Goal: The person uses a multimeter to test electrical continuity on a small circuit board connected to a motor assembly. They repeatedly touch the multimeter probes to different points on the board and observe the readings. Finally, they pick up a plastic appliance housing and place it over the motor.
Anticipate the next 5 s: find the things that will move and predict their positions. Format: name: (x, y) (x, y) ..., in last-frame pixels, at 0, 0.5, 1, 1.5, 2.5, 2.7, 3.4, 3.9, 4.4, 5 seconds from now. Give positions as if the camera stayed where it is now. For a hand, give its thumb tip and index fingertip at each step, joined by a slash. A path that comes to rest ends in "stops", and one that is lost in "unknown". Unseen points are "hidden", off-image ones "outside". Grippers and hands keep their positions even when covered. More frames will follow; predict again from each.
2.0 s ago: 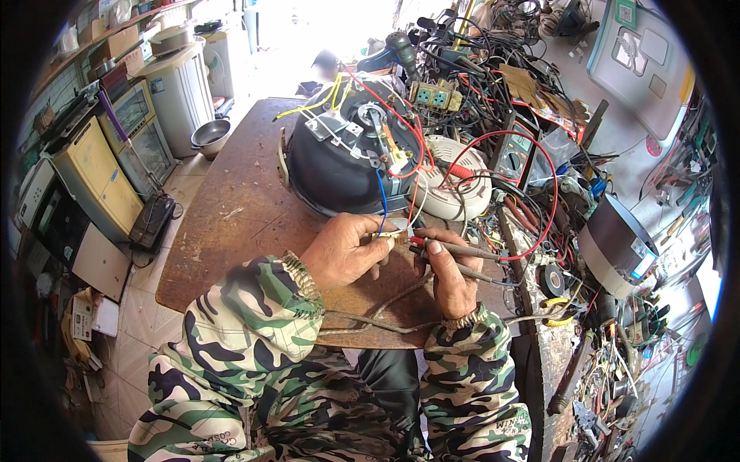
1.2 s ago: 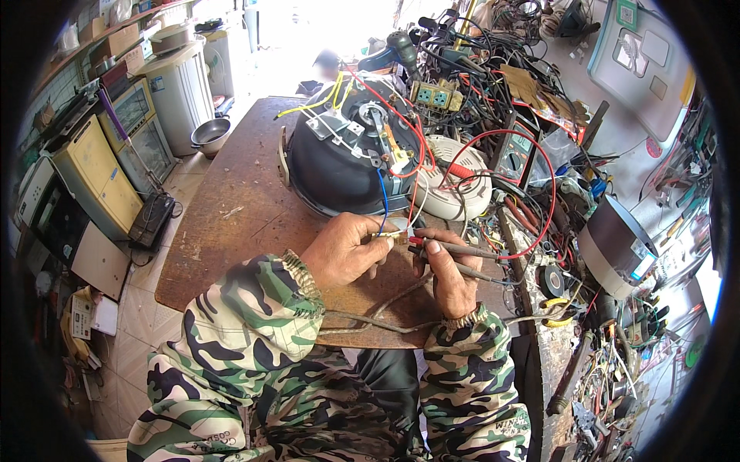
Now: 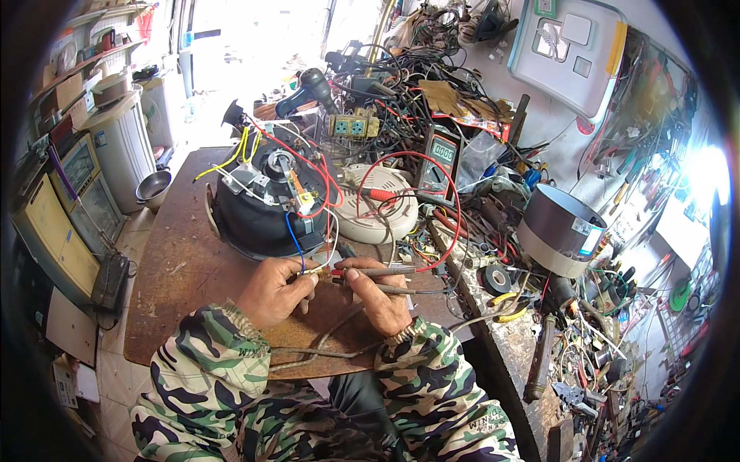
small circuit board with wires: (313, 271) (315, 270) (319, 270) (323, 270) (322, 270) (326, 270) (322, 266) (320, 265) (326, 263) (315, 272)
pair of red and black multimeter probes: (373, 278) (374, 279) (380, 277) (396, 264) (389, 267) (389, 267) (389, 269) (389, 270) (380, 234) (368, 251)
left hand: (316, 279)/(324, 276) (317, 278)/(324, 279) (319, 276)/(326, 275) (318, 276)/(326, 271) (318, 275)/(326, 269) (316, 269)/(330, 268) (305, 265)/(322, 263) (301, 266)/(324, 262) (318, 270)/(330, 261) (302, 275)/(319, 270)
right hand: (351, 274)/(340, 268) (352, 274)/(341, 268) (358, 272)/(345, 266) (383, 255)/(366, 254) (380, 258)/(360, 258) (381, 259)/(361, 259) (381, 259)/(361, 257) (380, 260)/(360, 258) (371, 227)/(354, 233) (361, 242)/(342, 249)

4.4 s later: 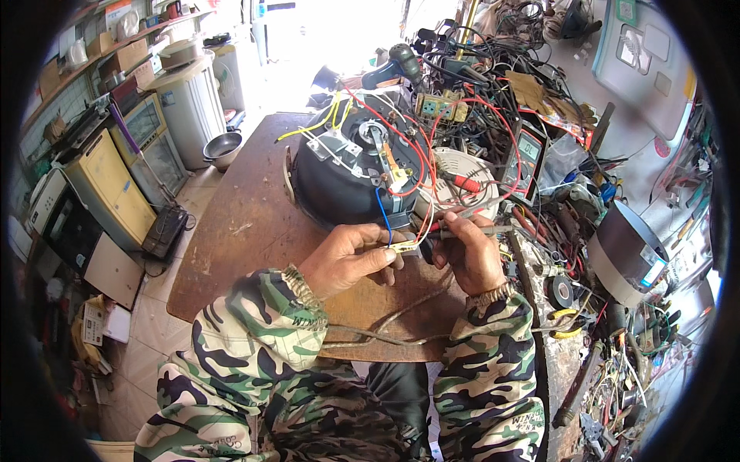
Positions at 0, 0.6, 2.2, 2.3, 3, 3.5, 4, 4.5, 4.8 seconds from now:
small circuit board with wires: (402, 246) (390, 253) (382, 246) (382, 248) (392, 248) (394, 248) (383, 250) stops
pair of red and black multimeter probes: (462, 224) (449, 240) (442, 245) (444, 246) (449, 247) (449, 247) (444, 246) stops
left hand: (393, 252)/(406, 244) (376, 255)/(395, 253) (374, 244)/(384, 247) (375, 246)/(386, 246) (379, 247)/(390, 245) (382, 247)/(392, 245) (382, 246)/(389, 250) (377, 250)/(389, 245) (376, 247)/(386, 244)
right hand: (454, 215)/(435, 218) (444, 229)/(422, 234) (430, 236)/(410, 231) (431, 238)/(411, 233) (432, 237)/(415, 237) (435, 236)/(417, 237) (433, 237)/(418, 241) (428, 238)/(412, 242) (426, 239)/(408, 238)

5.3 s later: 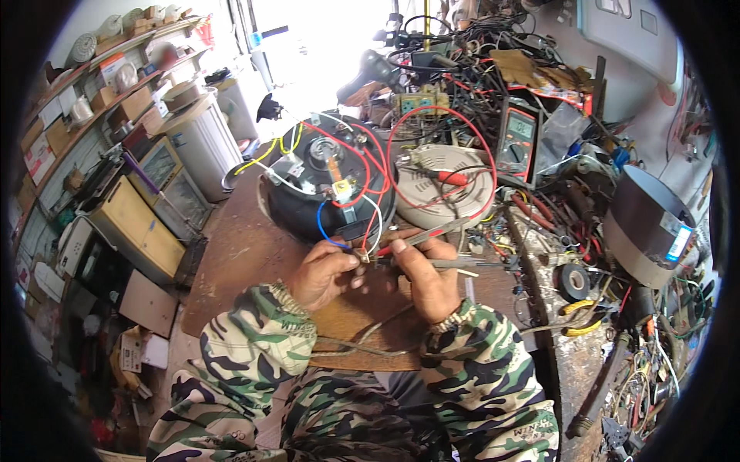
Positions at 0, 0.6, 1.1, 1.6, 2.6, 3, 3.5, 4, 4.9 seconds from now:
small circuit board with wires: (363, 256) (355, 254) (364, 264) (355, 271) (353, 270) (354, 269) (367, 268) (372, 257) (375, 257)
pair of red and black multimeter probes: (419, 251) (443, 215) (516, 150) (507, 147) (519, 145) (516, 147) (533, 141) (456, 229) (443, 264)
left hand: (352, 258)/(366, 256) (346, 259)/(361, 254) (352, 264)/(365, 257) (348, 266)/(356, 270) (345, 270)/(357, 266) (348, 266)/(355, 269) (359, 267)/(373, 262) (364, 257)/(378, 256) (377, 269)/(390, 255)
right hand: (398, 243)/(384, 248) (428, 218)/(422, 215) (521, 164)/(523, 151) (520, 158)/(513, 146) (521, 158)/(523, 148) (517, 159)/(521, 151) (520, 124)/(515, 141) (430, 227)/(433, 234) (428, 258)/(427, 258)

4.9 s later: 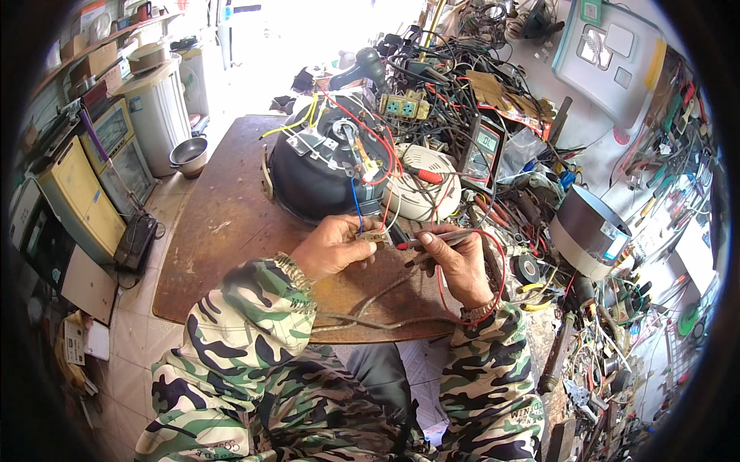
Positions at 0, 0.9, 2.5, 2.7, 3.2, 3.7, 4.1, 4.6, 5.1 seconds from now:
pair of red and black multimeter probes: (434, 245) (414, 238) (408, 236) (412, 241) (428, 203) (401, 236) stops
left hand: (376, 246)/(385, 235) (382, 253)/(381, 239) (373, 251)/(384, 231) (368, 251)/(386, 228) (370, 254)/(384, 232) (369, 251)/(376, 237) stops
right hand: (422, 239)/(417, 240) (437, 248)/(436, 246) (404, 244)/(411, 241) (401, 252)/(403, 243) (412, 207)/(409, 214) (392, 252)/(393, 249) stops

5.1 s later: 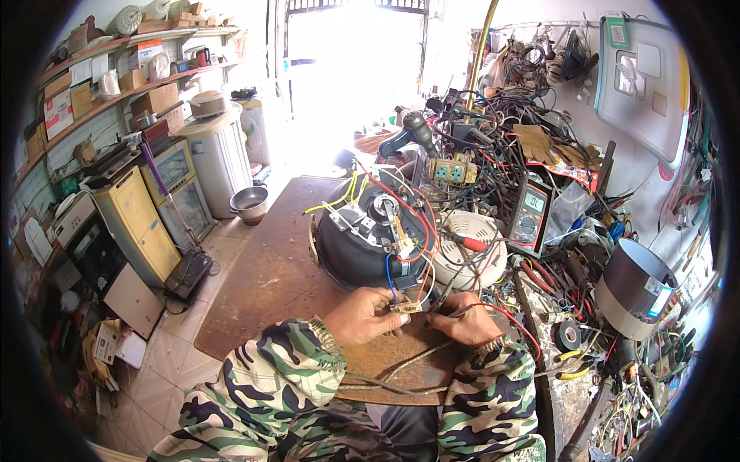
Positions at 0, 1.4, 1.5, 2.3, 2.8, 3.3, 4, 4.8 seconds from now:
small circuit board with wires: (407, 307) (411, 306) (405, 306) (406, 305) (406, 307) (407, 306) (405, 305) (387, 306)
pair of red and black multimeter probes: (444, 303) (448, 299) (441, 299) (442, 300) (441, 300) (440, 301) (440, 297) (427, 297)
left hand: (405, 318)/(412, 308) (405, 321)/(414, 303) (406, 316)/(413, 303) (403, 314)/(407, 301) (404, 314)/(409, 300) (401, 312)/(409, 298) (400, 312)/(407, 298) (388, 309)/(396, 297)

